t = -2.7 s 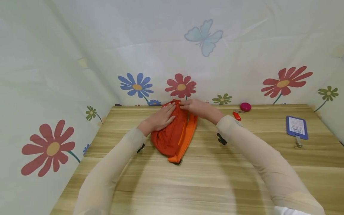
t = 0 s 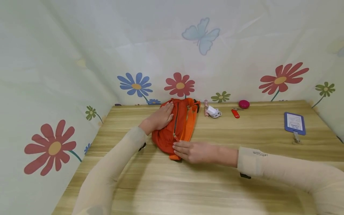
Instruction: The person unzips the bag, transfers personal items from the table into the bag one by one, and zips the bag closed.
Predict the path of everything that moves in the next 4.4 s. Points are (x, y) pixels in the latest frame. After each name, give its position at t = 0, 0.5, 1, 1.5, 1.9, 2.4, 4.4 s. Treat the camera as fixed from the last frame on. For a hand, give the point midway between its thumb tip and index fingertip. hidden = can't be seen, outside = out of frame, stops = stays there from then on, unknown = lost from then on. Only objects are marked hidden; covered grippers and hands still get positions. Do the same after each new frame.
left hand: (171, 110) (171, 110) (171, 110) (168, 116) (167, 116) (169, 114) (171, 113)
right hand: (176, 153) (171, 164) (178, 159) (199, 142) (213, 131) (243, 120) (278, 120)

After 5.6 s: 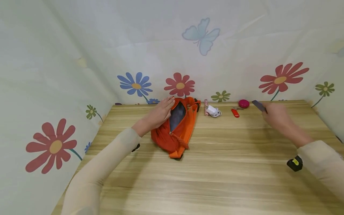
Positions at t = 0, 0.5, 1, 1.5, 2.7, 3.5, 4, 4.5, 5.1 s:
blue ID badge holder: (260, 106) (231, 110) (210, 108) (201, 107) (181, 112) (184, 108) (180, 114) (176, 117) (172, 121)
right hand: (256, 108) (228, 104) (210, 101) (202, 101) (183, 106) (186, 108) (181, 112) unknown

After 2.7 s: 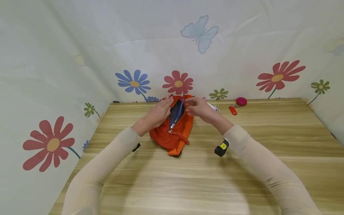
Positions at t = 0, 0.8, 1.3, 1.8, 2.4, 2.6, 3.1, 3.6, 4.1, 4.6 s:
blue ID badge holder: (180, 110) (182, 106) (178, 112) (175, 115) (171, 118) stops
white charger with coiled cable: (214, 108) (214, 108) (214, 108) (214, 108) (214, 108) (214, 108) (210, 109) (207, 110) (207, 111) (210, 107)

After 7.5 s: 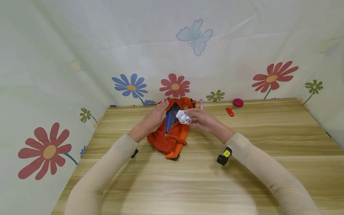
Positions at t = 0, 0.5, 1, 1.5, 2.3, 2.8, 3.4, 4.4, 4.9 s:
white charger with coiled cable: (184, 117) (171, 117) (168, 120) stops
light pink tube: (202, 106) (202, 106) (202, 106) (202, 106) (202, 106) (201, 108) (200, 111) (202, 113) (195, 118)
right hand: (182, 111) (170, 112) (168, 120) (167, 123) (199, 109) (196, 108) (196, 111) (201, 110) (193, 117)

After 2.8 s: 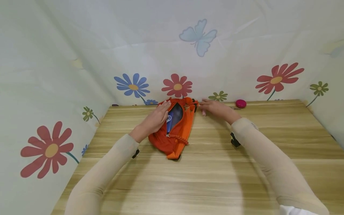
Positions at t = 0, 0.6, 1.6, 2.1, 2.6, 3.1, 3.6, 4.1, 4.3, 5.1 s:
light pink tube: (204, 109) (203, 112) (204, 114) (197, 119) (191, 114) (192, 112) (189, 109) (183, 108) (181, 109) (176, 110)
right hand: (198, 109) (198, 111) (203, 111) (195, 118) (186, 115) (187, 106) (191, 101) (184, 106) (182, 107) (177, 107)

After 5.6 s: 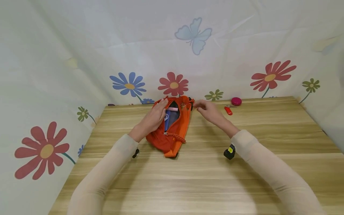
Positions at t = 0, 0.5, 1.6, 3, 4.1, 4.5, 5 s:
round magenta tape measure: (236, 101) (236, 101) hidden hidden (214, 110) (206, 112) (192, 110)
right hand: (192, 107) (213, 108) (228, 104) (224, 106) (208, 110) (198, 111) (188, 108)

